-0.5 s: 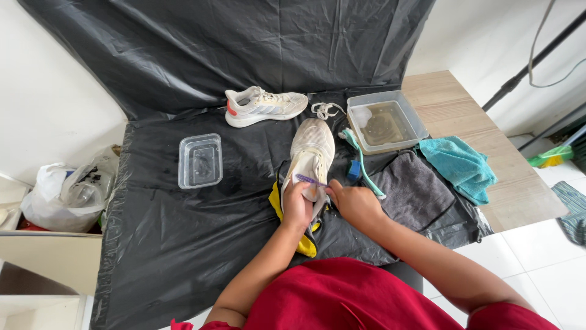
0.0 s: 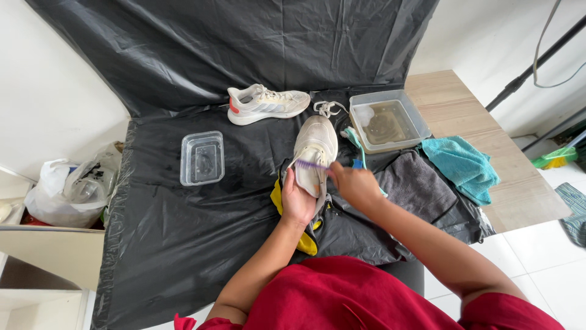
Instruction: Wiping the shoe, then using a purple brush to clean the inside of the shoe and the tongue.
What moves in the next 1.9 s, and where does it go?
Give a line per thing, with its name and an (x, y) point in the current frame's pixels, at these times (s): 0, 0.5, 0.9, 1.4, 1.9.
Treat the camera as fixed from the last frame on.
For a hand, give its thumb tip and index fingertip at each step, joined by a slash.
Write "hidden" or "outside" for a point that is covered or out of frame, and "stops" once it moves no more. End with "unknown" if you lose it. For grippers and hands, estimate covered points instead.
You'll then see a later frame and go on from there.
purple brush: (318, 167) (316, 167) (312, 175) (322, 181) (308, 193)
right hand: (332, 178)/(337, 178) (326, 182)/(332, 182) (324, 189)/(329, 188) (338, 192)/(338, 199) (327, 206)/(328, 208)

